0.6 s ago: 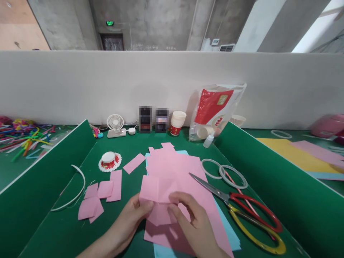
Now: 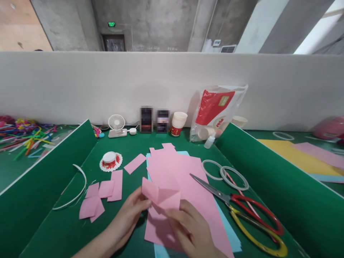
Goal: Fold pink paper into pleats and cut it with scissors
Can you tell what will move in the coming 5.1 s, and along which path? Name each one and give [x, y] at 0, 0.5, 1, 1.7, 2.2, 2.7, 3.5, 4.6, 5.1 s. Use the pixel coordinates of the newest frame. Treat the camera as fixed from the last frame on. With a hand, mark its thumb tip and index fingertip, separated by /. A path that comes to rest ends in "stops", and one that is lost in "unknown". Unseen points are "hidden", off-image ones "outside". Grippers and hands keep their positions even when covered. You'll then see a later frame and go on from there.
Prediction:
folded pink paper: [161, 199] [160, 197] [158, 200] [153, 204] [153, 203] [153, 194] [147, 189] [143, 186] [152, 195]
left hand: [154, 197]/[158, 186] [157, 200]/[160, 191] [161, 205]/[166, 191] [163, 211]/[166, 196] [161, 207]/[165, 197] [155, 192]/[159, 188] [150, 185]/[153, 186] [148, 183]/[150, 182] [155, 192]/[158, 191]
right hand: [174, 219]/[161, 214] [175, 201]/[176, 187] [173, 195]/[173, 184] [163, 209]/[159, 198] [164, 208]/[162, 191] [167, 195]/[167, 183] [161, 136]/[164, 133] [153, 146]/[151, 147] [158, 202]/[159, 195]

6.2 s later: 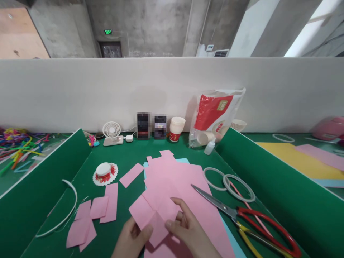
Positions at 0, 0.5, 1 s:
folded pink paper: [155, 214] [141, 211] [141, 212]
left hand: [156, 220]/[159, 211] [151, 213]/[154, 213] [152, 215]/[153, 218]
right hand: [164, 218]/[166, 202] [212, 204]/[207, 199] unknown

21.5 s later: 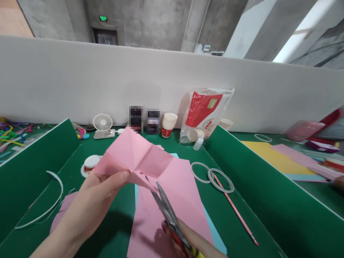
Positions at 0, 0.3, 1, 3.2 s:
folded pink paper: [135, 161] [141, 165] [160, 183] [132, 156]
scissors with red and yellow handles: [177, 229] [198, 206] hidden [181, 194]
left hand: [133, 169]/[139, 170] [141, 170]/[151, 175] [163, 191]/[167, 186] [130, 164]/[126, 152]
right hand: [194, 140]/[182, 143] [182, 169]/[177, 164] unknown

